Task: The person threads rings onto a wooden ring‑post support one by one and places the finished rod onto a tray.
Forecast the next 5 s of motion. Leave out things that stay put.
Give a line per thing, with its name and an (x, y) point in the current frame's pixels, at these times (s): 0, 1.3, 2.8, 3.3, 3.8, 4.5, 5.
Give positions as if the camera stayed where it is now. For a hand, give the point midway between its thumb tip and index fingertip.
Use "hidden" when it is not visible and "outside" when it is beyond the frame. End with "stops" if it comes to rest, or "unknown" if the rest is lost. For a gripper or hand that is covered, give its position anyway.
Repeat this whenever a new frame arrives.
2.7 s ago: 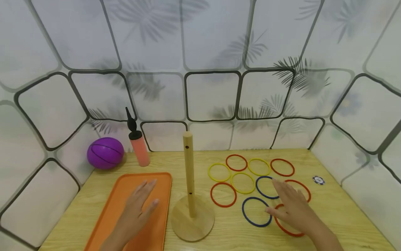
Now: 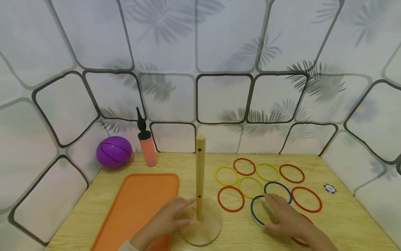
blue plastic ring: (266, 211) (257, 169) (223, 131) (214, 148) (211, 167) (210, 187) (208, 205)
right hand: (261, 209) (255, 168) (225, 126) (215, 143) (212, 162) (210, 183) (208, 200)

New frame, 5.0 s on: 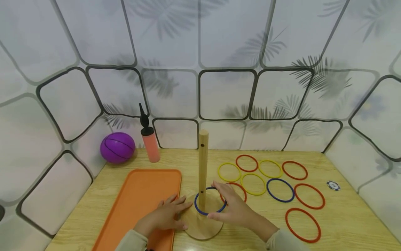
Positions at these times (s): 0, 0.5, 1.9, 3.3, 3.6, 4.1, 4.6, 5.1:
blue plastic ring: (211, 202) (211, 210) stops
red plastic ring: (233, 195) (233, 195) (233, 195) (233, 195) (233, 195) (233, 194) (238, 186) (245, 174)
right hand: (210, 196) (209, 206) (215, 202) (231, 194) (231, 193) (231, 194) (236, 186) (243, 175)

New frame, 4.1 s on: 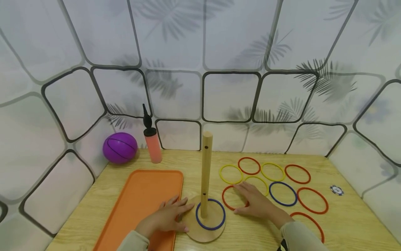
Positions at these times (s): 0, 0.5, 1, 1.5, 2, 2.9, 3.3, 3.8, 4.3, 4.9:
red plastic ring: (236, 197) (241, 188) (248, 177) (252, 161) (252, 144) (226, 129) (218, 139) (216, 155) (214, 173) (214, 194)
right hand: (233, 197) (238, 188) (246, 177) (253, 161) (255, 141) (232, 123) (223, 132) (221, 150) (217, 168) (216, 188)

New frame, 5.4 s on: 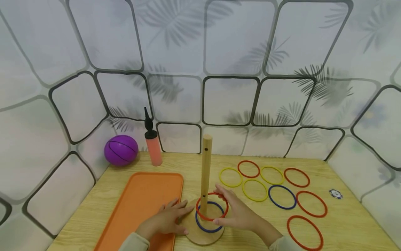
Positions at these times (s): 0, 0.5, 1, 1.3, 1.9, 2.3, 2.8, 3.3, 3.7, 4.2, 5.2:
red plastic ring: (212, 207) (212, 212) (211, 215) stops
right hand: (214, 201) (213, 206) (213, 211) (213, 211) (231, 204) (249, 207) (273, 215) (293, 221) (299, 224) (298, 228) (299, 227)

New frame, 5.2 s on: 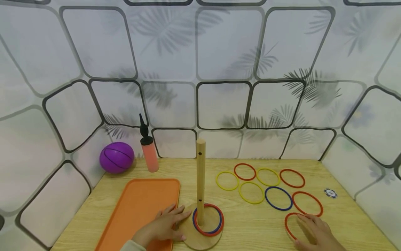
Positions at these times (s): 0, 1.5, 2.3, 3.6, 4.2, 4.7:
red plastic ring: (303, 229) (278, 180) (255, 150) (214, 150) (214, 172) (210, 190)
right hand: (296, 228) (273, 178) (254, 149) (214, 148) (214, 170) (209, 188)

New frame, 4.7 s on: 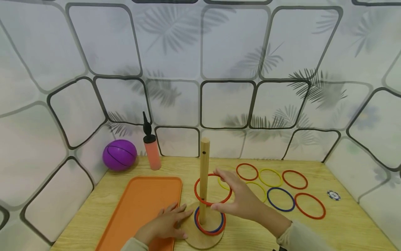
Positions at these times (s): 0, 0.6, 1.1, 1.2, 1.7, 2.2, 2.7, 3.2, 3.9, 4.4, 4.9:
red plastic ring: (213, 189) (212, 207) (210, 217) (209, 218) stops
right hand: (212, 187) (212, 202) (210, 212) (209, 214) (211, 216) (220, 208) (244, 197) (274, 188) (300, 194) (303, 199) (302, 200)

